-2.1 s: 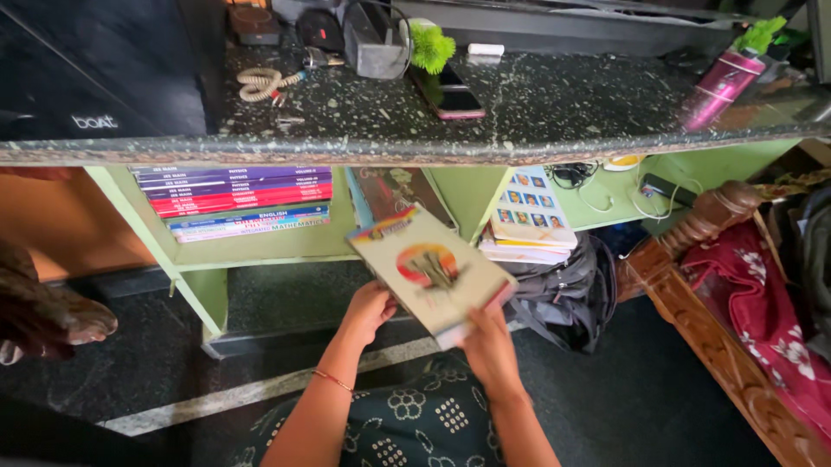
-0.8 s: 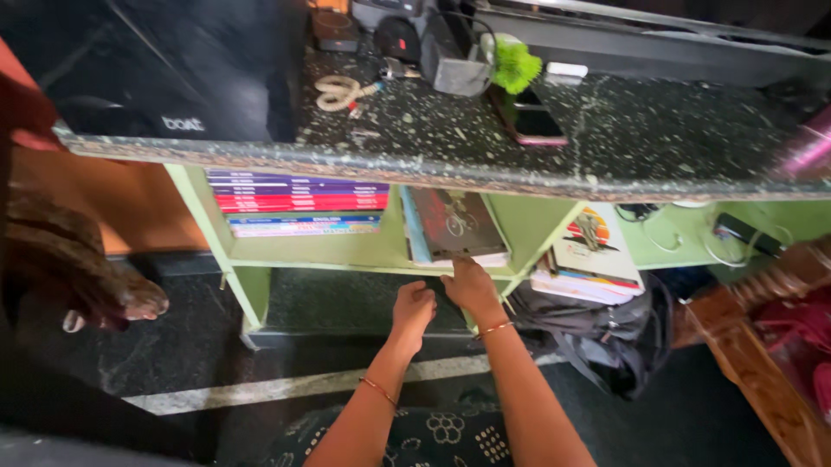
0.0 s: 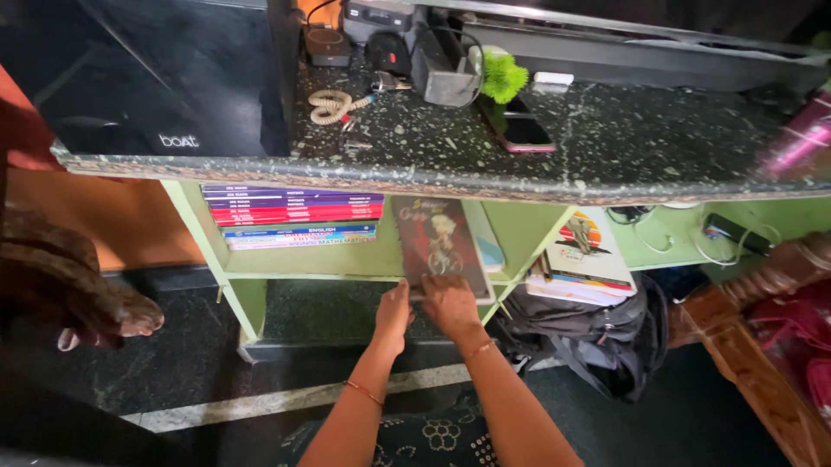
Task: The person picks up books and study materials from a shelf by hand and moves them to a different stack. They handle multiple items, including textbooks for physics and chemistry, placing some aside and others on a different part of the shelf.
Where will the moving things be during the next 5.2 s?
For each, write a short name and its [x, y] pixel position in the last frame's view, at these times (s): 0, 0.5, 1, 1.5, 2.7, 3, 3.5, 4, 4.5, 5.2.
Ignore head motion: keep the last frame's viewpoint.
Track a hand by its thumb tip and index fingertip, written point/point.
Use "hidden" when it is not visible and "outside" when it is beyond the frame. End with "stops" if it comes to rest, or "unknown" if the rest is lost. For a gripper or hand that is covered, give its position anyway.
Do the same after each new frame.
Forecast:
brown notebook with cyclist cover: [440, 248] [448, 283] [488, 324] [649, 357] [590, 247] stops
light blue and white book: [483, 237] [483, 237] [483, 237] [483, 237] [483, 237] [444, 237] [450, 277] [488, 315] [615, 367] [638, 283]
left hand: [405, 282]/[414, 294] [435, 303]/[427, 294] [475, 346]/[472, 335] [453, 322]/[446, 310] [416, 302]/[400, 290] [415, 301]/[397, 292] [418, 300]/[420, 291] [469, 340]/[471, 316] [400, 286]/[416, 286] [414, 289]/[424, 292]
right hand: [426, 303]/[424, 277] [495, 314]/[529, 308] [515, 347]/[514, 327] [664, 420]/[656, 386] [411, 293]/[425, 258] [417, 289]/[417, 271] [435, 335]/[443, 306] [510, 335]/[512, 315] [642, 426]/[648, 396] [644, 327]/[658, 305]

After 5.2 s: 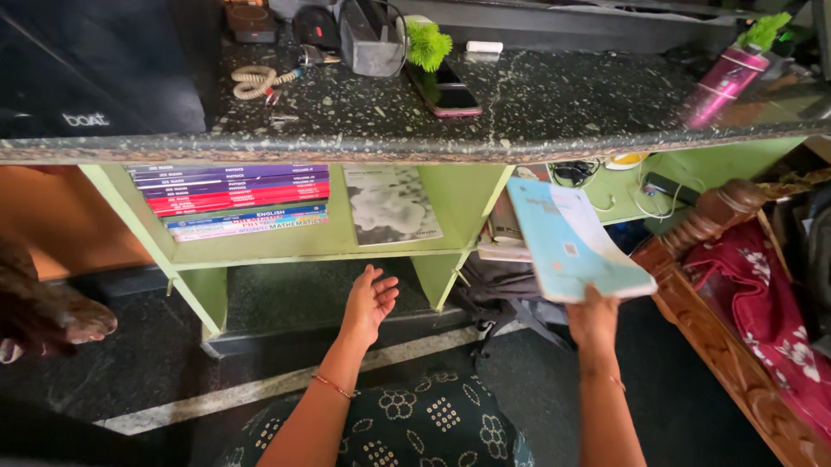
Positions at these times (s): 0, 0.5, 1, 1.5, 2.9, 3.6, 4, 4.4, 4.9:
light blue and white book: [574, 241] [543, 219] [543, 219] [543, 219] hidden hidden hidden hidden hidden
grey and white mottled notebook: [391, 204] [391, 204] [376, 210] [387, 235] [536, 209] stops
grey mathematics book with turquoise picture: hidden hidden hidden hidden hidden hidden hidden [284, 175] [302, 230]
left hand: [369, 268]/[381, 271] [361, 265]/[373, 267] [347, 270]/[352, 269] [375, 271]/[381, 264] [386, 286]/[391, 285] [335, 269]/[341, 267] [337, 266]/[338, 262] [299, 253]/[313, 248] [291, 253]/[306, 241]
right hand: [586, 283]/[598, 262] [422, 283]/[434, 278] [387, 264]/[388, 242] [414, 294]/[403, 282] [562, 245]/[549, 252] [331, 202]/[339, 185] [314, 148]/[311, 125] [332, 181]/[317, 166] [348, 320]/[319, 304]

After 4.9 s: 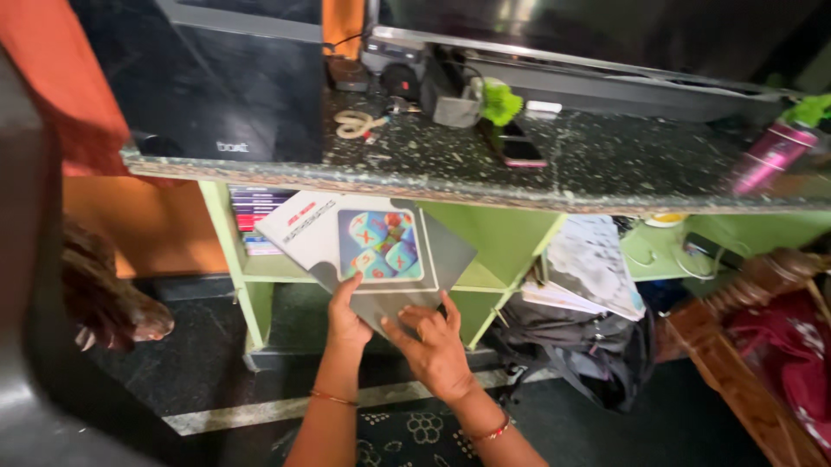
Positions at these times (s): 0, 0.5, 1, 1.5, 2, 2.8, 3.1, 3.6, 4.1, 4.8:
grey mathematics book with turquoise picture: [373, 252] [428, 294] [562, 355] [632, 306] [590, 256] stops
grey mathematics book with red-purple multicolour picture: hidden hidden hidden hidden hidden hidden hidden [360, 229] [390, 319] [573, 356]
left hand: [355, 272]/[368, 263] [403, 315]/[418, 306] [478, 369]/[502, 348] [471, 351]/[487, 340] [449, 323]/[455, 323] [392, 291]/[398, 293] [378, 287]/[385, 287] [333, 278]/[354, 267] [382, 305]/[407, 294] [419, 310]/[430, 291]
right hand: [409, 340]/[386, 321] [535, 337]/[478, 324] [626, 412]/[610, 388] [653, 350]/[652, 330] [578, 287]/[566, 307] [375, 193]/[376, 183] [385, 189]/[385, 170] [403, 289]/[385, 268] [420, 442]/[442, 361] [616, 409]/[637, 393]

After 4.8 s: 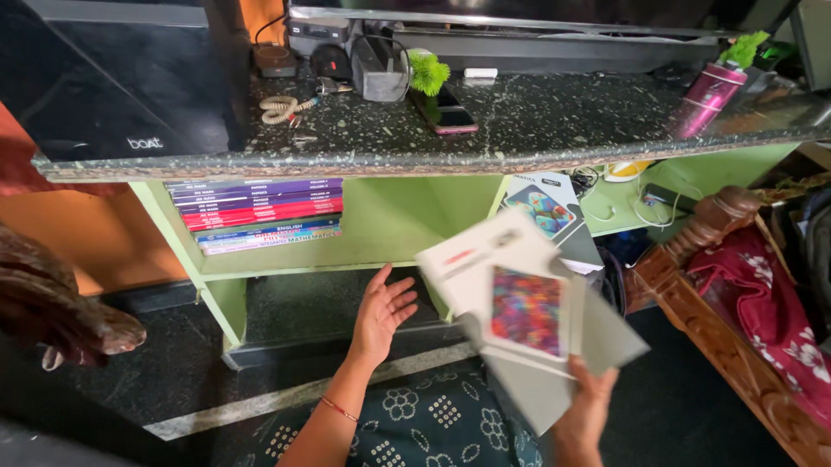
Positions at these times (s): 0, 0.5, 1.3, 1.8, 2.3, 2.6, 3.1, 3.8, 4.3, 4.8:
grey mathematics book with red-purple multicolour picture: [530, 315] [555, 227] [559, 211] [559, 211] [559, 211] [559, 211] [559, 211] hidden hidden hidden
grey mathematics book with orange-teal abacus picture: hidden hidden hidden hidden [303, 229] [314, 288] [431, 323] [576, 221] [538, 212] [538, 212]
left hand: [378, 289]/[389, 269] [376, 280]/[393, 273] [328, 269]/[344, 266] [321, 271]/[338, 267] [291, 273]/[312, 249] [306, 280]/[332, 258] [410, 306]/[436, 299] [423, 307]/[443, 319] [383, 286]/[409, 295] [329, 275]/[352, 274]
right hand: [573, 360]/[593, 343] [578, 258]/[580, 247] [325, 204]/[327, 188] [332, 180]/[327, 158] [333, 302]/[315, 279] [353, 399]/[345, 359] [498, 370]/[499, 344] [603, 250]/[604, 235] [507, 268]/[504, 291] [338, 210]/[344, 185]

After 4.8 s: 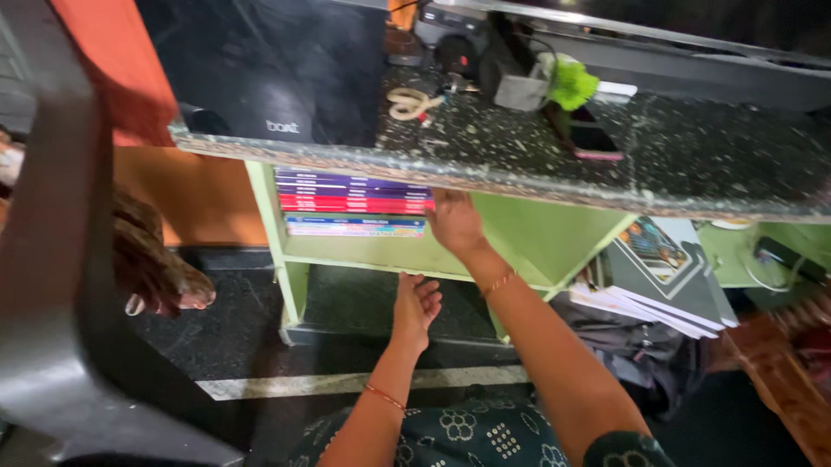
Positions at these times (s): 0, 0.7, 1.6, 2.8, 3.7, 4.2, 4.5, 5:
grey mathematics book with pink-brown picture: hidden [397, 210] [510, 358] [682, 257] stops
purple and white physics book: hidden hidden hidden hidden hidden hidden [362, 180] [412, 231]
left hand: [403, 275]/[423, 278] [375, 262]/[396, 251] [493, 331]/[528, 339] [432, 287]/[448, 291] [414, 276]/[429, 278] [420, 277]/[435, 278] [416, 273]/[430, 276] [387, 257]/[378, 247]
right hand: [426, 211]/[436, 186] [430, 274]/[418, 241] [590, 439]/[588, 401] [495, 294]/[490, 304] [438, 180]/[444, 177] [442, 180]/[437, 184] [445, 180]/[446, 184] [437, 311]/[434, 302]

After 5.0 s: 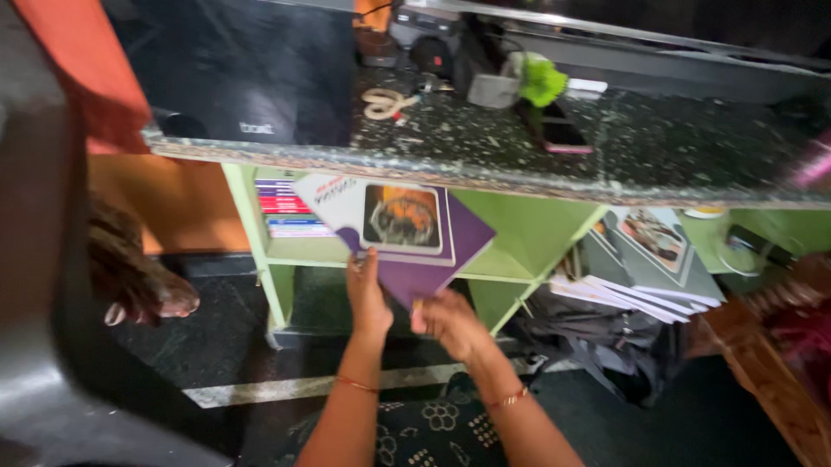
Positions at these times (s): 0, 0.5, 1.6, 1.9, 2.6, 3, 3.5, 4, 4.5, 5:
purple and white physics book: [395, 228] [431, 264] [480, 254] [475, 243] [475, 237] stops
left hand: [371, 255]/[362, 246] [416, 285]/[404, 257] [446, 305]/[429, 286] [443, 295]/[431, 279] [437, 287]/[434, 279] [435, 279]/[434, 276] [439, 276]/[439, 268] [438, 269]/[437, 264] stops
right hand: [421, 305]/[418, 297] [496, 300]/[494, 288] [499, 290]/[499, 279] [486, 289]/[488, 280] [453, 285]/[474, 278] [455, 283]/[487, 277] [454, 282]/[487, 271] [456, 281]/[481, 263] [448, 287]/[476, 261] [450, 291]/[480, 256]

